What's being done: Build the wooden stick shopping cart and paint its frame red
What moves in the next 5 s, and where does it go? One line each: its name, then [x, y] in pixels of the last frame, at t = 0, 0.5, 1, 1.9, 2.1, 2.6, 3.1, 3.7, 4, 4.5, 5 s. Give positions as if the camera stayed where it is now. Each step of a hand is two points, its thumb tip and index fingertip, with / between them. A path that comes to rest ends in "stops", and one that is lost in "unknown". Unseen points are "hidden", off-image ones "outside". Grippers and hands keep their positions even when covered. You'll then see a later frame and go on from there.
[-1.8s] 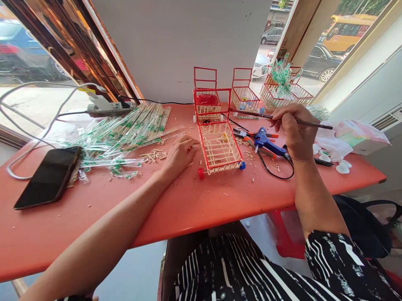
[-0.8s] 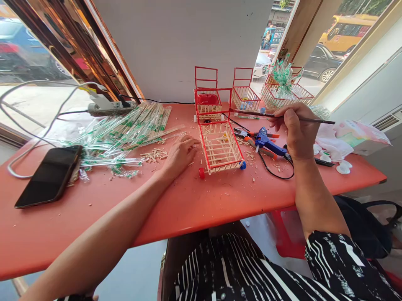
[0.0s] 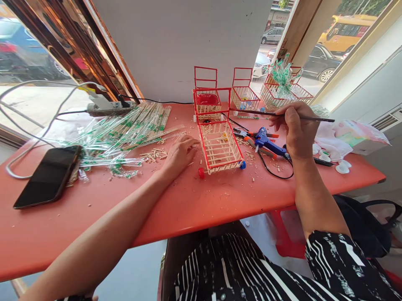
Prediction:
thin dark paintbrush: [283, 115] [285, 116] [285, 119] [284, 122] [290, 122] [284, 122] [289, 123] [296, 122] [290, 124] [297, 131] [296, 139]
right hand: [287, 106]/[279, 117] [289, 106]/[280, 117] [287, 109]/[276, 121] [285, 112]/[276, 123] [288, 111]/[280, 123] [279, 112]/[274, 125] [284, 116]/[278, 124] [290, 114]/[284, 122] [284, 115]/[279, 126] [290, 123]/[288, 133] [296, 115]/[290, 141]

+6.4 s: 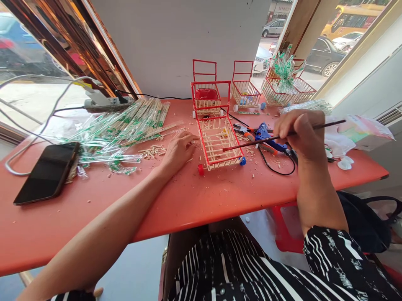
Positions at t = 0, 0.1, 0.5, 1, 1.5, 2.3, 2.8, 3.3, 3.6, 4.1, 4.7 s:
thin dark paintbrush: [285, 135] [270, 141] [263, 147] [266, 142] [246, 134] [244, 127] [263, 124] [283, 122] [281, 122] [291, 124] [322, 131]
right hand: [295, 114]/[280, 138] [281, 124]/[267, 143] [263, 134]/[261, 150] [265, 129]/[261, 145] [251, 131]/[241, 134] [245, 128]/[239, 128] [261, 116]/[251, 125] [273, 115]/[264, 120] [279, 104]/[264, 119] [291, 102]/[274, 117] [320, 100]/[289, 128]

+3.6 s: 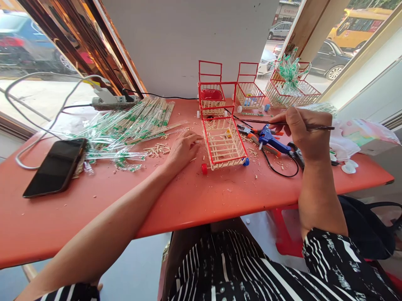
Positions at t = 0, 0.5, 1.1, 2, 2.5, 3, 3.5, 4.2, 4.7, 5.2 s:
thin dark paintbrush: [286, 124] [296, 126] [328, 134] [304, 108] [303, 113] [300, 116] [289, 109] [290, 111] [292, 120] [278, 117]
right hand: [284, 106]/[269, 121] [297, 104]/[279, 119] [326, 104]/[295, 130] [301, 71]/[278, 117] [330, 64]/[301, 109] [326, 68]/[298, 113] [304, 70]/[286, 105] [297, 78]/[287, 107] [301, 79]/[291, 113] unknown

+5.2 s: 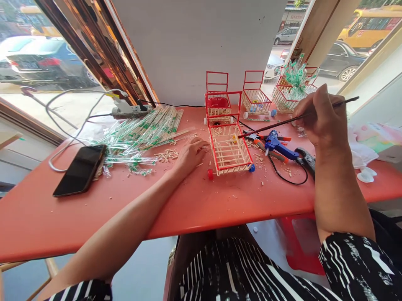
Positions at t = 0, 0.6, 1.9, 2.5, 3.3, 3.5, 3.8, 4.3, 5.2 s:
thin dark paintbrush: [283, 124] [266, 121] [257, 119] [263, 120] [293, 112] [297, 112] [293, 114] stops
left hand: [204, 149]/[210, 147] [197, 139]/[200, 143] [192, 155]/[195, 156] stops

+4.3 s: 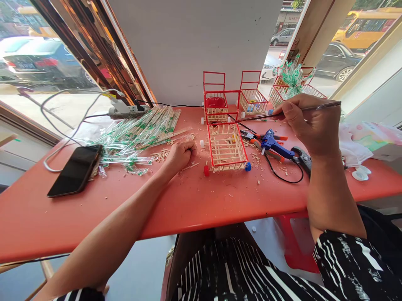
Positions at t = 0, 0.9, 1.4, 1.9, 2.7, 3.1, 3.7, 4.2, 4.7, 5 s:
thin dark paintbrush: [288, 113] [287, 112] [285, 112] [289, 113] [297, 112] [308, 112] [319, 111] [301, 119] [298, 106] [288, 105]
right hand: [281, 105]/[272, 116] [283, 103]/[271, 114] [284, 102]/[273, 115] [286, 104]/[273, 115] [292, 100]/[279, 117] [304, 94]/[291, 119] [322, 86]/[309, 113] [304, 93]/[298, 114] [308, 81]/[291, 105] [290, 95]/[284, 106]

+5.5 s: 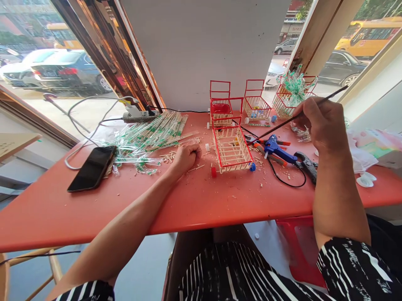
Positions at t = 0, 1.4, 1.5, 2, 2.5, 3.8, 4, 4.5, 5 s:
thin dark paintbrush: [298, 115] [299, 120] [295, 122] [303, 118] [301, 122] [281, 127] [266, 134] [260, 131] [256, 122]
right hand: [303, 98]/[292, 116] [302, 99]/[291, 120] [301, 100]/[291, 120] [304, 101]/[292, 120] [303, 105]/[291, 124] [282, 110]/[269, 130] [267, 117]/[260, 135] [264, 116]/[258, 131] [257, 118]/[252, 125]

